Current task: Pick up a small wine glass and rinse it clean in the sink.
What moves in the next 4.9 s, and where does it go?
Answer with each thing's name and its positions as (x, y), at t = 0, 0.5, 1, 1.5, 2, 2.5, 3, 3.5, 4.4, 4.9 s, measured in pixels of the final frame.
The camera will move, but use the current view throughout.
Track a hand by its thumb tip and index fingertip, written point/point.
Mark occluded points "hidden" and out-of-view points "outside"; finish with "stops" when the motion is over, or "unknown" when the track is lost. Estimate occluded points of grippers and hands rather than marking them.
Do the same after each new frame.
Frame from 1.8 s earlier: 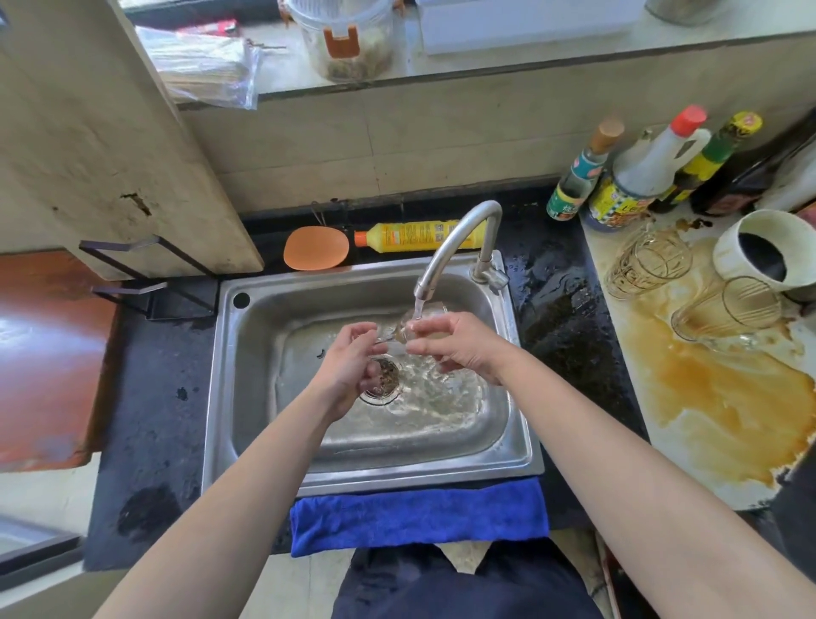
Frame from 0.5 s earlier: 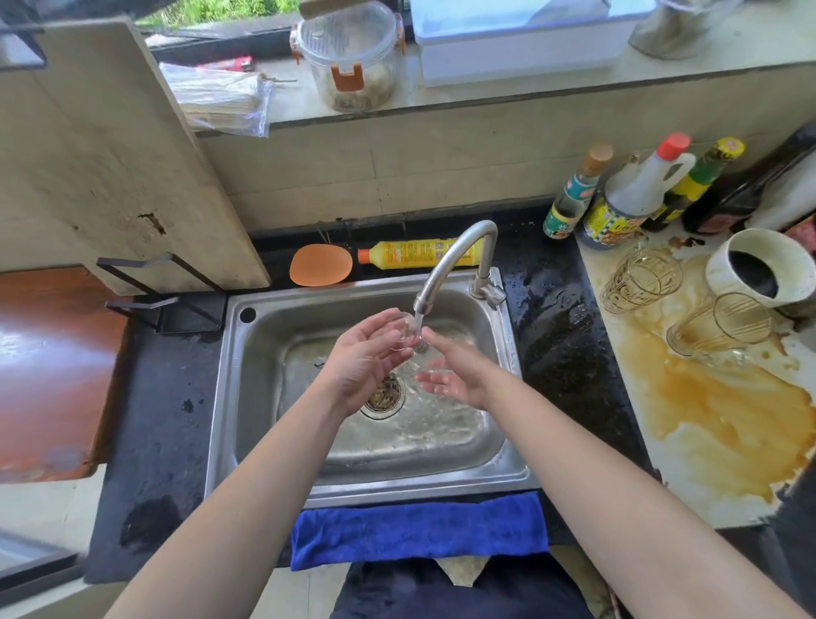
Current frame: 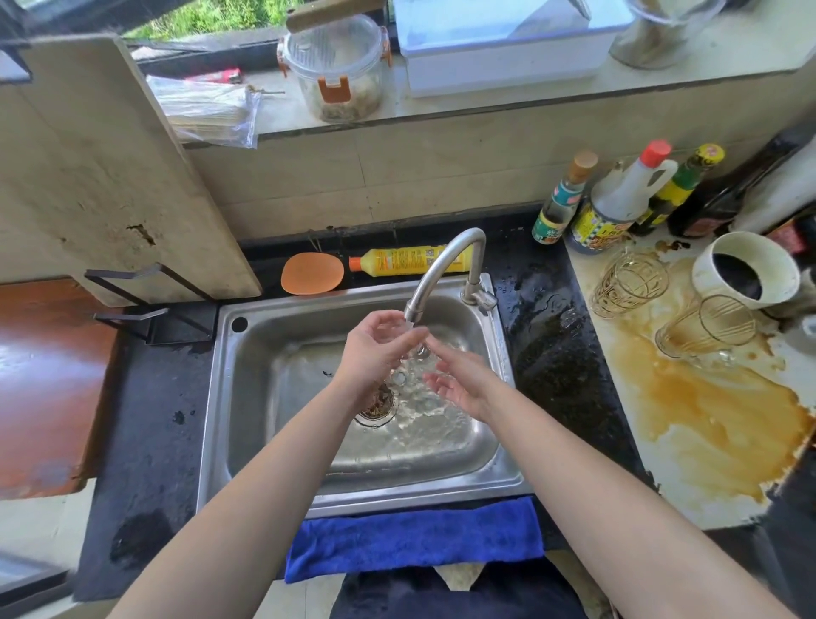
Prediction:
small stemmed wine glass: (411, 347) (413, 357) (382, 343) (411, 339) (409, 342) (423, 344) (372, 355) (402, 348) (422, 360) (398, 371)
left hand: (427, 331)/(408, 318) (378, 340)/(378, 344) (339, 344)/(344, 344) (379, 327)/(396, 329) (394, 333)/(393, 328) (405, 331)/(421, 321) (358, 333)/(344, 332) (378, 326)/(374, 336) (439, 376)/(410, 344) (404, 390)/(395, 357)
right hand: (421, 341)/(430, 353) (421, 338)/(437, 346) (368, 357)/(386, 331) (400, 360)/(421, 321) (423, 358)/(422, 340) (466, 346)/(452, 318) (388, 341)/(398, 323) (422, 364)/(423, 341) (442, 371)/(457, 342) (434, 356)/(425, 358)

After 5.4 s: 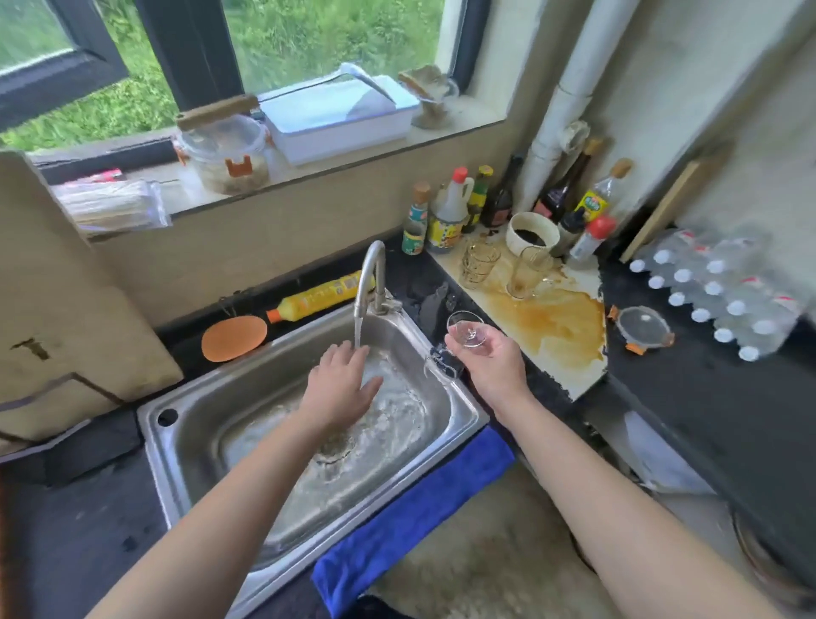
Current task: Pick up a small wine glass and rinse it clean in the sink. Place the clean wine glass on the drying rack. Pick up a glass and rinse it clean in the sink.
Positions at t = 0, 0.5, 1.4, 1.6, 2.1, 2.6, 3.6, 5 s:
small stemmed wine glass: (455, 347) outside hidden hidden outside outside outside hidden
left hand: (379, 374)/(363, 344) (813, 547)/(788, 472) outside outside outside outside outside (435, 291)/(395, 271)
right hand: (446, 341)/(452, 332) outside outside outside outside outside outside (495, 267)/(499, 227)

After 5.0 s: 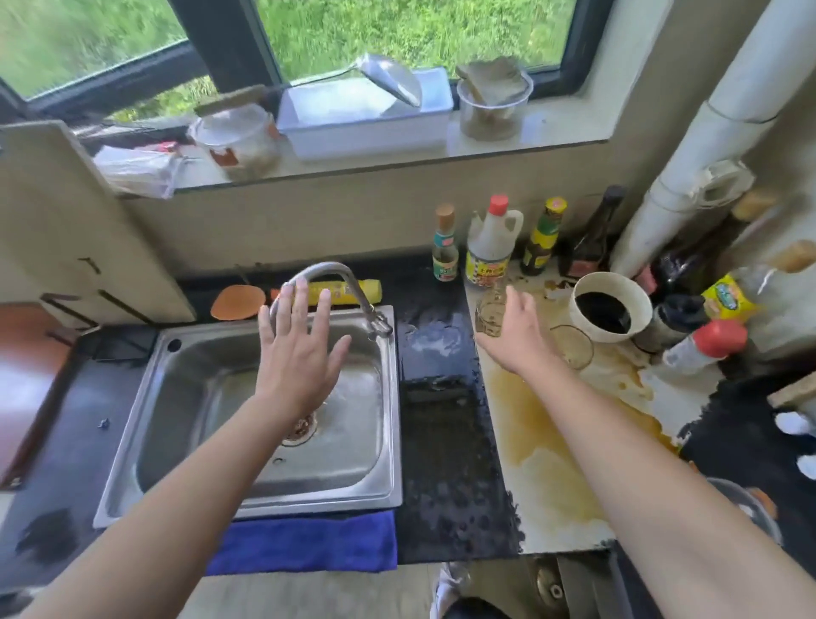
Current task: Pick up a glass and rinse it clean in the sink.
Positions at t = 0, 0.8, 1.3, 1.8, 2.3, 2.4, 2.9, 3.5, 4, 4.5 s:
patterned glass tumbler: (492, 313) (338, 363) (274, 351) (271, 368) (258, 362) (259, 358) (268, 361) (266, 358) (275, 350) (277, 356)
left hand: (344, 338)/(319, 301) (263, 348)/(270, 308) (230, 388)/(238, 349) (262, 399)/(272, 353) (259, 402)/(255, 364) (260, 394)/(248, 361) (260, 384)/(262, 346) (264, 376)/(265, 345) (273, 348)/(259, 345) (268, 344)/(277, 350)
right hand: (476, 334)/(512, 285) (315, 389)/(350, 346) (247, 371)/(285, 344) (253, 364)/(308, 345) (250, 359)/(280, 353) (260, 366)/(280, 357) (292, 345)/(288, 365) (281, 347)/(287, 368) (272, 350)/(286, 365) (274, 367)/(291, 359)

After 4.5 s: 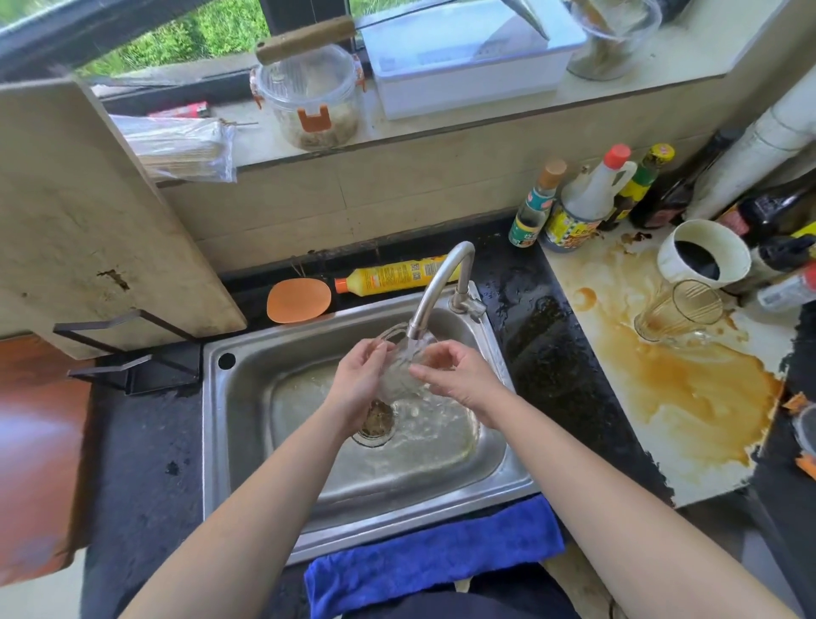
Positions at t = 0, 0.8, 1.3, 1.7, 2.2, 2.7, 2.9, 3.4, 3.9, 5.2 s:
patterned glass tumbler: (403, 357) (407, 352) (423, 354) (429, 358) (417, 368) (405, 358) (390, 354) (378, 351) (412, 360) (398, 365)
left hand: (387, 345)/(397, 350) (378, 357)/(390, 362) (413, 373)/(402, 365) (422, 345)/(416, 358) (403, 341)/(413, 350) (387, 325)/(376, 335) (373, 329)/(372, 340) (355, 325)/(361, 344) (399, 319)/(404, 338) (385, 349)/(383, 358)
right hand: (409, 371)/(419, 359) (395, 392)/(424, 333) (433, 385)/(433, 333) (452, 363)/(442, 340) (422, 343)/(430, 341) (393, 391)/(405, 335) (377, 387)/(388, 337) (367, 349)/(392, 306) (409, 386)/(419, 340) (398, 399)/(402, 348)

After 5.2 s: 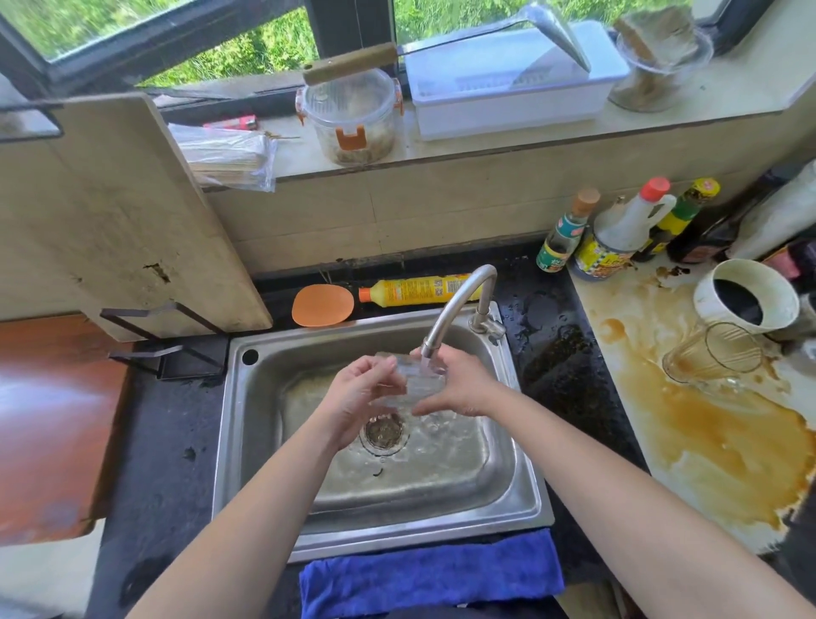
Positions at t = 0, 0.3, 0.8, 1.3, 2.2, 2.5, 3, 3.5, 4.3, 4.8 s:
patterned glass tumbler: (411, 380) (413, 366) (414, 353) (415, 377) (426, 387) (433, 387) (442, 378) (396, 373) (462, 381) (472, 398)
left hand: (399, 363)/(396, 372) (402, 366)/(396, 363) (379, 343)/(388, 350) (385, 368)/(389, 368) (402, 355)/(411, 372) (408, 365)/(419, 369) (420, 354)/(421, 370) (384, 374)/(384, 374) (443, 375)/(434, 376) (448, 405)/(439, 356)
right hand: (407, 414)/(416, 363) (402, 404)/(441, 339) (398, 378)/(420, 342) (446, 339)/(409, 365) (412, 400)/(432, 361) (455, 380)/(447, 380) (429, 396)/(442, 360) (399, 401)/(404, 351) (469, 365)/(463, 348) (455, 408)/(506, 376)

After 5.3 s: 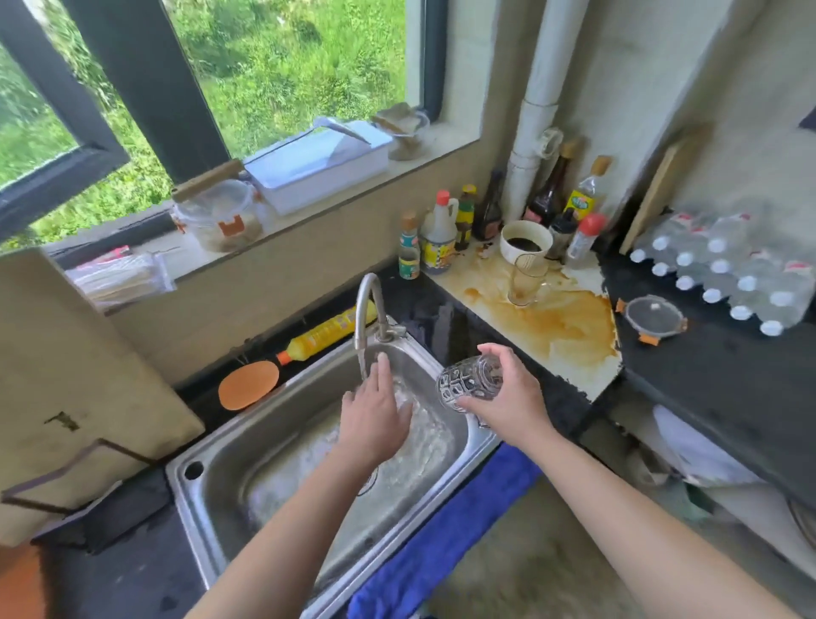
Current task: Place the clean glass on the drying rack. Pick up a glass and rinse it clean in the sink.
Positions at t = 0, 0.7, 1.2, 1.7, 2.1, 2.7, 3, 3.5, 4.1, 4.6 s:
patterned glass tumbler: (469, 380) outside hidden outside outside outside outside outside hidden hidden
left hand: (410, 396)/(380, 353) outside outside outside outside outside outside outside outside (608, 417)/(565, 381)
right hand: (458, 401)/(477, 351) outside unknown

